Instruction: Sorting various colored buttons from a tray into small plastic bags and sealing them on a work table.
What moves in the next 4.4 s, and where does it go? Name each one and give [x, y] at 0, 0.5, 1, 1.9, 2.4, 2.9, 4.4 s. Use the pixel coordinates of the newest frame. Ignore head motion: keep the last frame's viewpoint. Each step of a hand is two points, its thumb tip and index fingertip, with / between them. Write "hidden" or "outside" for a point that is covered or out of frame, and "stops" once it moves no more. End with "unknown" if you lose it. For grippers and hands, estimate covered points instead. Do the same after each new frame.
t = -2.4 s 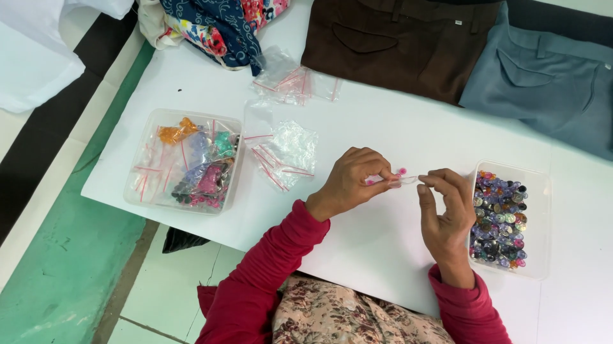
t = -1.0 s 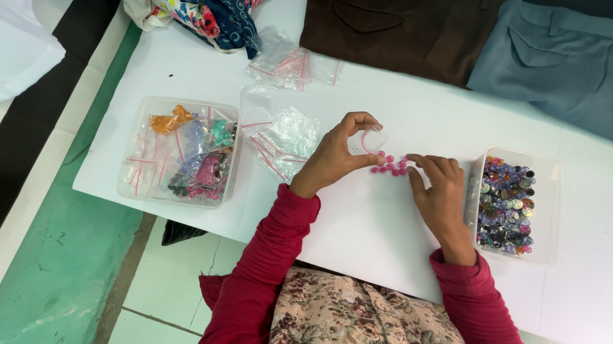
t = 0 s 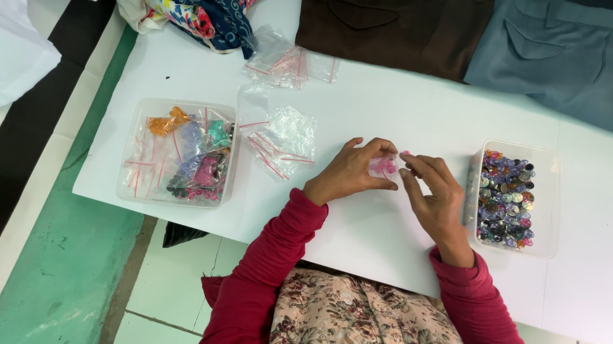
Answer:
small clear zip bag: [383, 167] [370, 144] [380, 164] [369, 163] [368, 155] [358, 154] [374, 166]
left hand: [398, 191]/[396, 153] [383, 164]/[376, 125] [393, 187]/[391, 151] [385, 186]/[380, 150] [383, 175]/[377, 139] [375, 174]/[366, 139] [392, 189]/[387, 151]
right hand: [403, 169]/[402, 156] [392, 169]/[401, 152] [403, 166]/[402, 156] [393, 167]/[392, 161] [400, 164]/[394, 156] [379, 172]/[376, 165] [395, 169]/[391, 160]

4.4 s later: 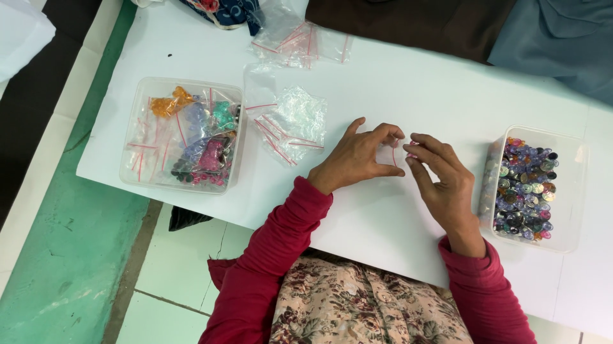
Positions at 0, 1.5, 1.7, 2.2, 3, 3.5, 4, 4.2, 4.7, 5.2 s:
small clear zip bag: [388, 154] [408, 169] [427, 155] [434, 142] [436, 140] [446, 143] [447, 138] [447, 147] [448, 141] [438, 145]
pink buttons: hidden [402, 178] [423, 161] [427, 144] [433, 136] [444, 140] [445, 147] [447, 148] [441, 147] [435, 157]
left hand: [406, 178]/[402, 138] [402, 152]/[430, 161] [417, 185]/[433, 156] [420, 163]/[423, 152] [423, 155]/[423, 146] [420, 158]/[419, 149] [427, 173]/[426, 157] [425, 172]/[425, 161] [422, 156]/[422, 149] [421, 151]/[417, 148]
right hand: [411, 157]/[407, 148] [428, 167]/[432, 164] [453, 153]/[461, 148] [444, 154]/[462, 123] [426, 151]/[427, 144] [449, 145]/[437, 145] [443, 149]/[437, 151] [425, 156]/[427, 153] [432, 148]/[432, 148] [426, 148]/[427, 152]

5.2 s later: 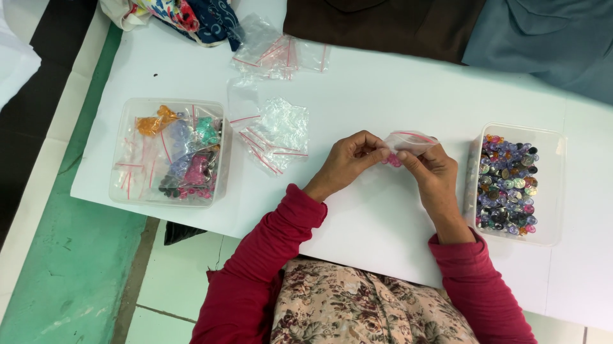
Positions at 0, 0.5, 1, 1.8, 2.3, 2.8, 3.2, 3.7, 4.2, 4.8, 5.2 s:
small clear zip bag: [408, 146] [403, 139] [397, 140] [393, 154] [390, 161] [390, 166] [392, 168] [392, 166] [391, 162] [392, 146] [380, 141]
pink buttons: [393, 160] [395, 162] [389, 161] [390, 167] [386, 172] [383, 175] [381, 175] [374, 178] [381, 166] [390, 152] [389, 156]
left hand: [391, 153]/[389, 150] [393, 158]/[390, 154] [384, 144]/[384, 140] [390, 154]/[388, 147] [393, 159]/[391, 157] [390, 160]/[389, 162] [388, 158]/[388, 162] [386, 154]/[384, 158] [383, 149]/[384, 152] [407, 163]/[409, 141] [379, 124]/[395, 134]
right hand: [396, 150]/[398, 154] [405, 146]/[398, 147] [402, 150]/[397, 155] [404, 152]/[405, 150] [398, 157]/[397, 153] [405, 158]/[404, 156] [380, 170]/[382, 165] [372, 175]/[372, 176] [377, 172]/[378, 165] [390, 155]/[393, 141] [405, 141]/[405, 126]

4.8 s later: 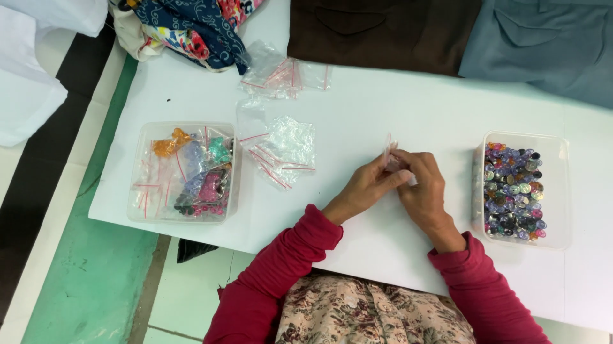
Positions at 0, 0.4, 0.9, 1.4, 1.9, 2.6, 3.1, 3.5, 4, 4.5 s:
small clear zip bag: [395, 159] [382, 155] [383, 152] [328, 152] [178, 179] stops
pink buttons: [393, 164] [392, 168] [386, 169] [332, 172] [182, 180] stops
left hand: [409, 174]/[411, 154] [380, 138]/[397, 147] [383, 148]/[393, 145] [303, 168]/[312, 147] [130, 205]/[104, 191] [304, 157]/[301, 132] [480, 188]/[480, 192] [494, 186]/[501, 172] [490, 176]/[485, 177] [495, 179]/[493, 175]
right hand: [393, 167]/[396, 154] [406, 153]/[406, 139] [390, 155]/[391, 155] [333, 163]/[332, 158] [168, 171]/[160, 152] [349, 151]/[342, 127] [513, 216]/[510, 176] [517, 195]/[514, 174] [541, 191]/[533, 178] [509, 187]/[506, 178]

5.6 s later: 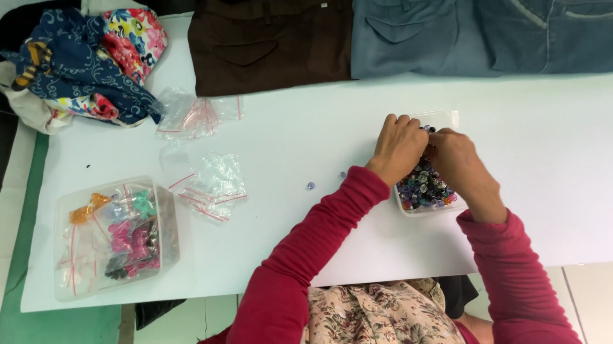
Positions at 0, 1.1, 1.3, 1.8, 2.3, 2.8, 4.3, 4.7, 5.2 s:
left hand: [417, 141]/[414, 145] [319, 166]/[321, 157] [374, 143]/[377, 139] [408, 138]/[406, 142] [391, 146]/[394, 146] [315, 184]/[322, 175] [397, 152]/[398, 147] [325, 173]/[328, 167] [374, 152]/[380, 168]
right hand: [435, 152]/[427, 145] [347, 163]/[337, 158] [408, 142]/[399, 135] [421, 147]/[420, 148] [414, 154]/[407, 145] [336, 176]/[327, 173] [417, 165]/[417, 159] [348, 174]/[346, 168] [420, 151]/[414, 146]

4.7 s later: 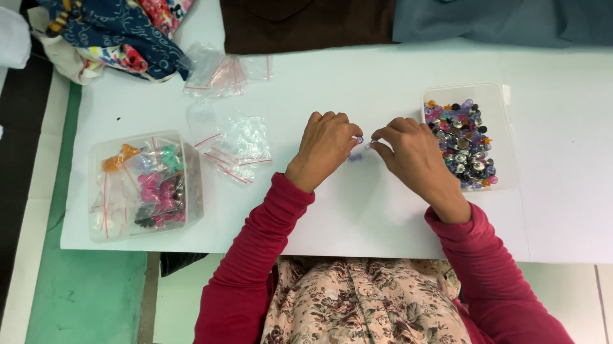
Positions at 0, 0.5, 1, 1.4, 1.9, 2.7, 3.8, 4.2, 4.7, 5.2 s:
small clear zip bag: hidden hidden hidden hidden hidden [247, 166] [339, 128] [338, 133] [321, 128] [329, 135]
left hand: [354, 142]/[357, 136] [410, 122]/[414, 140] [426, 138]/[427, 137] [423, 133]/[426, 134] [361, 146]/[362, 140] [235, 173]/[237, 168] [340, 127]/[335, 126] [354, 152]/[341, 99] [337, 145]/[328, 107] [341, 152]/[335, 117]
right hand: [377, 145]/[376, 138] [462, 125]/[455, 119] [455, 139]/[451, 134] [443, 145]/[443, 143] [382, 144]/[383, 138] [263, 164]/[263, 159] [343, 137]/[345, 125] [343, 142]/[344, 142] [369, 119]/[361, 112] [360, 134]/[359, 132]

